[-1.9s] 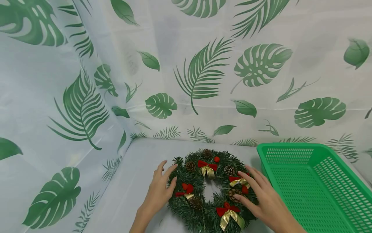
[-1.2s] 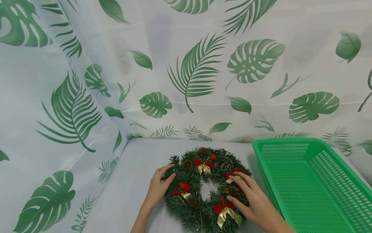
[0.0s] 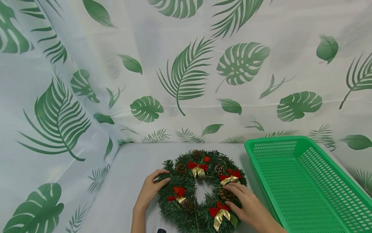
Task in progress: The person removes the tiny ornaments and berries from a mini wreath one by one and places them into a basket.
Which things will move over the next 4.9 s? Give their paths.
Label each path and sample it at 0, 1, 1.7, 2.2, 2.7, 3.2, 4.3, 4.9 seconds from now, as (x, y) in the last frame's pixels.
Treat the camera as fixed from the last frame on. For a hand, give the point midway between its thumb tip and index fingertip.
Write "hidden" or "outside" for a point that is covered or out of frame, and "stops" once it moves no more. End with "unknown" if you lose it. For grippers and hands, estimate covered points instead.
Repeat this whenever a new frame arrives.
brown pine cone: (228, 195) (236, 189) (252, 182) (261, 176) (266, 171) (271, 163) (264, 159) (262, 160)
right hand: (230, 194) (238, 189) (256, 183) (266, 178) (271, 172) (275, 164) (266, 158) (263, 162)

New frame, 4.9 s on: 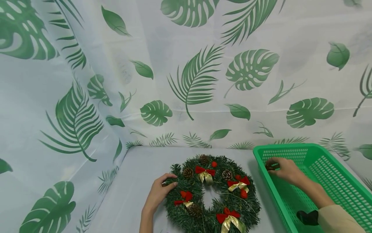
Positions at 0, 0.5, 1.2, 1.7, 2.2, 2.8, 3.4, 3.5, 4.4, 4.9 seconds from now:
right hand: (272, 168) (270, 167) (272, 167) (276, 167) (275, 167) (272, 165) (261, 163) (259, 164) (243, 167) (239, 169)

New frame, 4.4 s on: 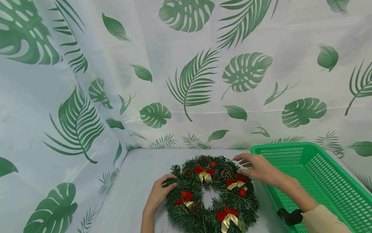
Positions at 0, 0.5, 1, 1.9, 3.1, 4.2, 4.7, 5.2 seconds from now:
white-tipped pine cone: (226, 174) (226, 174) (226, 174) (226, 174) (227, 174) (230, 172) (233, 169) (240, 164)
right hand: (241, 165) (237, 168) (234, 170) (230, 174) (231, 175) (234, 172) (238, 167) (247, 160)

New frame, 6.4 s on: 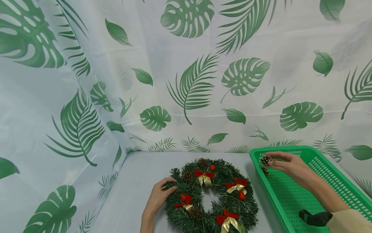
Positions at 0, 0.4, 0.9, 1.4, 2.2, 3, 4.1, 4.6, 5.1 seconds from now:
white-tipped pine cone: (266, 161) (272, 162) (273, 166) (273, 169) stops
right hand: (272, 157) (278, 159) (280, 163) (280, 165) (279, 166) (281, 162) (261, 154) (248, 152) (237, 156)

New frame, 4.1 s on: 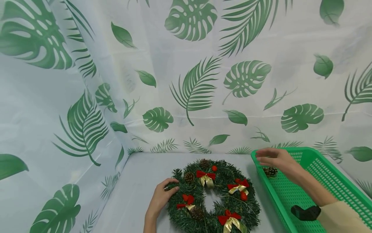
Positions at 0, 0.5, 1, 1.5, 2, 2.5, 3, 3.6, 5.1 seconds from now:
brown pine cone: (205, 164) (205, 164) (205, 164) (205, 164) (205, 164) (205, 164) (205, 163) (206, 162) (225, 158)
right hand: (262, 154) (250, 153) (239, 156) (229, 158) (221, 159) (212, 160) (210, 161) (210, 161) (231, 154)

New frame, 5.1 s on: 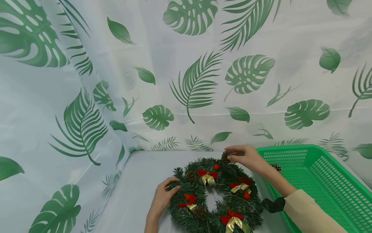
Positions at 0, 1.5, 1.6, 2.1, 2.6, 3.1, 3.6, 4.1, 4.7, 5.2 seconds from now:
brown pine cone: (227, 157) (268, 161) (269, 162) (276, 167) (276, 175) (275, 177) (275, 178) (275, 180) (275, 180) hidden
right hand: (233, 153) (274, 156) (277, 157) (283, 165) (279, 173) (277, 176) (279, 175) (282, 173) (279, 176) (273, 188)

